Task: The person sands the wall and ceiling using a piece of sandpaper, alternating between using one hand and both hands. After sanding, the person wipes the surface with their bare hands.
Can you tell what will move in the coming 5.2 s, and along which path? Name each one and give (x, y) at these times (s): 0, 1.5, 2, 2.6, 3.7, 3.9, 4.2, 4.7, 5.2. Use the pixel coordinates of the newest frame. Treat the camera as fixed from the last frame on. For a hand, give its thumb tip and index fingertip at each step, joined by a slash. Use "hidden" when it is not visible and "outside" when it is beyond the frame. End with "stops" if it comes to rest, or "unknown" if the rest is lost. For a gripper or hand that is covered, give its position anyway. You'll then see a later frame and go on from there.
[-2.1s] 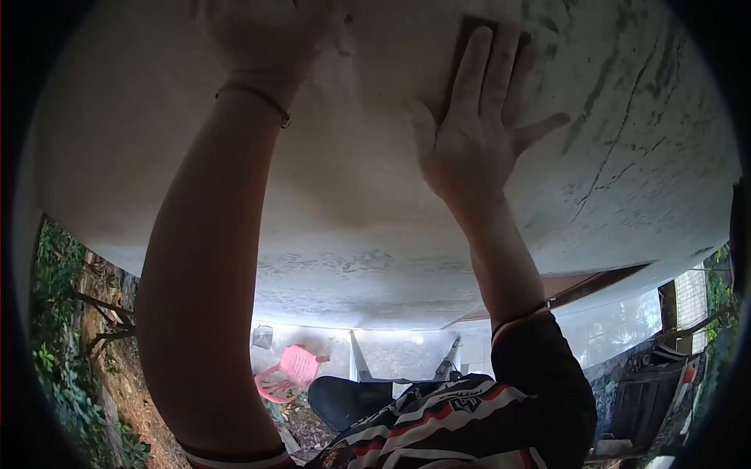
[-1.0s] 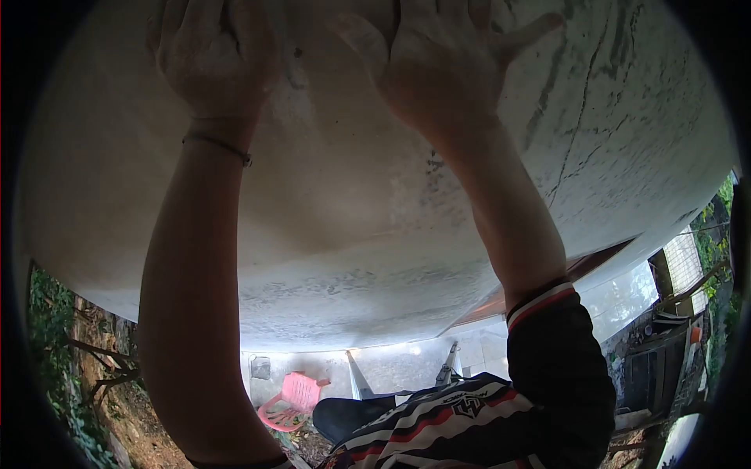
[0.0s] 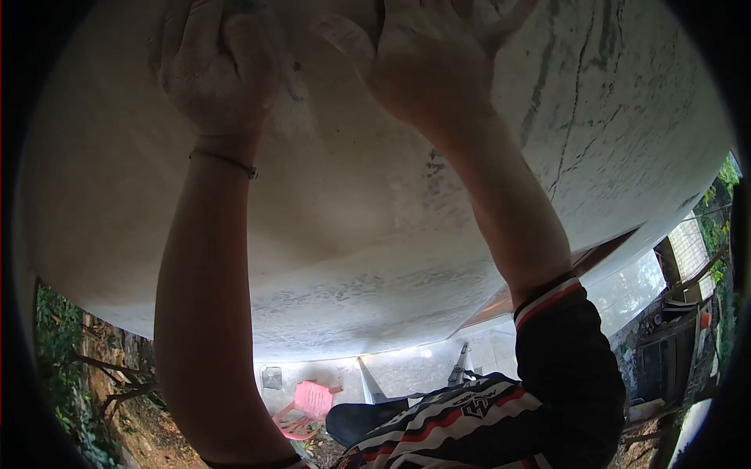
reddish-brown sandpaper piece: hidden hidden hidden (579, 29) (405, 138) (400, 129) outside outside hidden
left hand: (237, 4)/outside (227, 20)/outside (229, 18)/outside (332, 265)/(317, 233) (403, 160)/(402, 115) (438, 161)/(420, 111) (499, 10)/outside outside unknown

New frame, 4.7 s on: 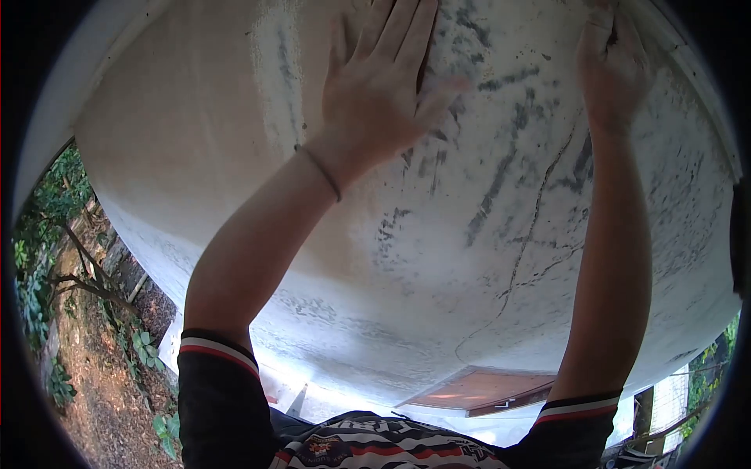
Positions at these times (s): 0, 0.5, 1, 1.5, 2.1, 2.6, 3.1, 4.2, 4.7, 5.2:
reddish-brown sandpaper piece: (408, 41) outside (407, 5) (395, 72) (389, 72) (415, 104) (401, 72) (407, 2) (402, 94) (388, 140)
left hand: (462, 82)/(430, 2) (480, 24)/outside (459, 52)/outside (455, 124)/(417, 41) (440, 122)/(410, 43) (476, 173)/(434, 74) (439, 109)/(424, 40) (435, 35)/outside (435, 128)/(430, 62) (430, 176)/(413, 114)
right hand: (604, 12)/(612, 8) (606, 10)/(612, 8) (609, 11)/(603, 16) (606, 15)/(602, 21) (591, 12)/(593, 22) (596, 15)/(597, 19) (599, 18)/(600, 23) (596, 22)/(597, 27) (597, 27)/(602, 22) (596, 24)/(602, 34)

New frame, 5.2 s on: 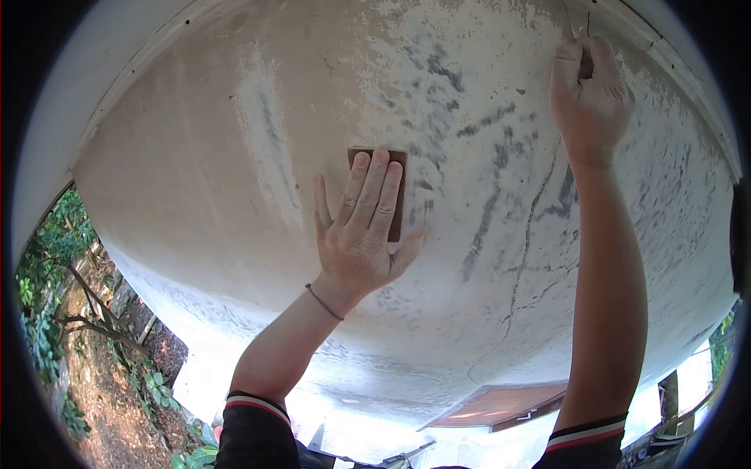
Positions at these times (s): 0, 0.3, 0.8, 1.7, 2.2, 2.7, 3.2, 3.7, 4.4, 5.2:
reddish-brown sandpaper piece: (375, 195) (381, 101) (402, 84) (382, 149) (364, 263) (372, 269) (377, 276) (377, 278) (361, 287) (398, 17)
left hand: (419, 224)/(396, 167) (438, 137)/(401, 63) (437, 101)/(413, 34) (425, 180)/(407, 120) (392, 282)/(369, 242) (395, 281)/(387, 247) (401, 292)/(390, 257) (395, 295)/(386, 264) (382, 301)/(369, 269) (434, 48)/outside
right hand: (568, 42)/(574, 50) (572, 40)/(577, 55) (579, 45)/(582, 50) (578, 44)/(582, 41) (577, 40)/(581, 42) (578, 41)/(580, 47) (579, 44)/(581, 39) (585, 48)/(584, 50) (570, 37)/(572, 47) (562, 48)/(565, 59)

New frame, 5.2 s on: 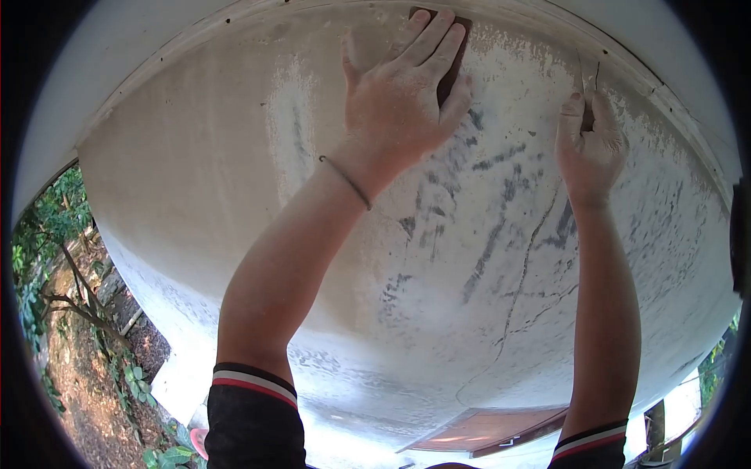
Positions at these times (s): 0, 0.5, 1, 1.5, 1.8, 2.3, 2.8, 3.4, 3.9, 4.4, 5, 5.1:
reddish-brown sandpaper piece: (434, 55) (435, 46) (416, 166) (454, 238) (498, 196) (498, 189) (458, 168) (448, 119) (442, 145) (441, 124) (447, 137) (436, 147)
left hand: (462, 88)/(453, 35) (466, 78)/(448, 25) (423, 193)/(435, 150) (434, 241)/(440, 204) (374, 163)/(362, 115) (348, 148)/(343, 108) (345, 149)/(345, 108) (349, 151)/(344, 112) stops
right hand: (572, 95)/(574, 105) (573, 96)/(574, 103) (568, 101)/(574, 102) (470, 217)/(480, 201) (509, 193)/(526, 163) (488, 167)/(525, 165) (441, 148)/(469, 172) (428, 94)/(457, 125) (424, 106)/(448, 130) (427, 83)/(447, 113) (436, 104)/(451, 130) (422, 104)/(442, 133)

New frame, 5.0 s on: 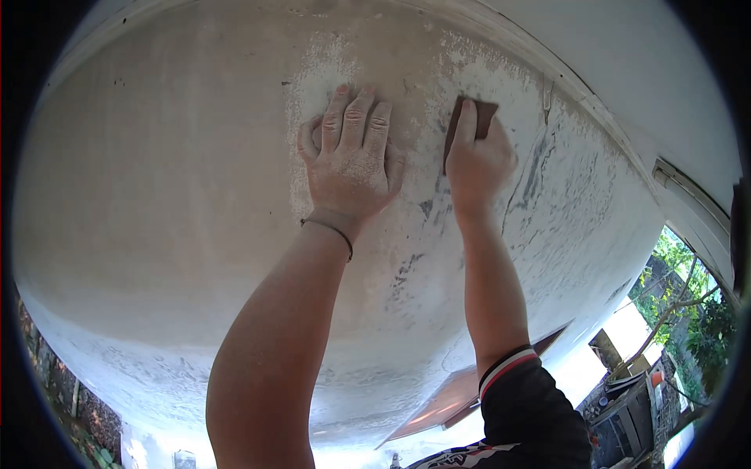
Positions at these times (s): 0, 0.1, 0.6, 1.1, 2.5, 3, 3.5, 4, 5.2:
reddish-brown sandpaper piece: (469, 132) (465, 140) (455, 82) (461, 100) (453, 162) (456, 115) (476, 173) (501, 179) (480, 135)
left hand: (386, 144)/(383, 108) (388, 144)/(383, 107) (388, 141)/(383, 107) (386, 143)/(385, 108) (379, 143)/(384, 108) (378, 142)/(387, 104) (394, 151)/(422, 110) (411, 159)/(447, 124) (387, 139)/(417, 96)
right hand: (467, 107)/(468, 127) (460, 106)/(464, 130) (441, 67)/(462, 80) (445, 90)/(466, 100) (443, 133)/(455, 153) (444, 103)/(460, 112) (463, 153)/(479, 157) (490, 167)/(509, 182) (440, 160)/(472, 116)

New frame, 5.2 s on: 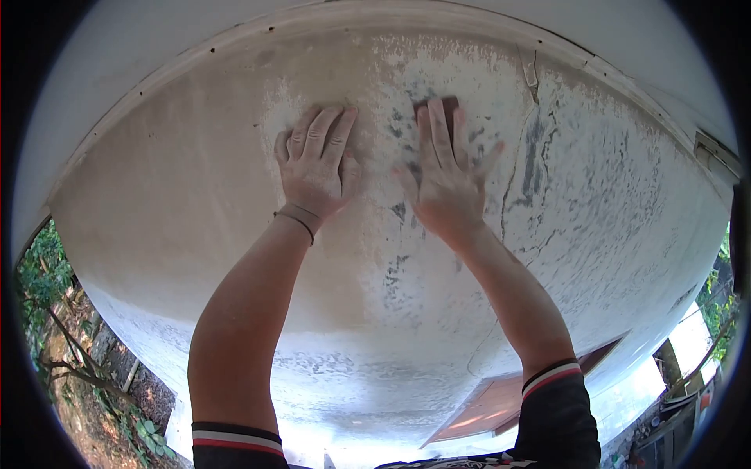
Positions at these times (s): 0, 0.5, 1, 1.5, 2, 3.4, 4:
reddish-brown sandpaper piece: (438, 131) (404, 75) (404, 105) (404, 119) (416, 150) (399, 174) (386, 243)
left hand: (342, 154)/(355, 111) (337, 151)/(344, 113) (331, 153)/(339, 117) (331, 149)/(339, 118) (331, 148)/(341, 120) (317, 148)/(328, 122) (320, 147)/(329, 119)
right hand: (398, 165)/(424, 113) (356, 105)/(393, 58) (355, 127)/(388, 81) (357, 148)/(388, 98) (365, 178)/(401, 130) (356, 197)/(387, 152) (353, 265)/(372, 232)

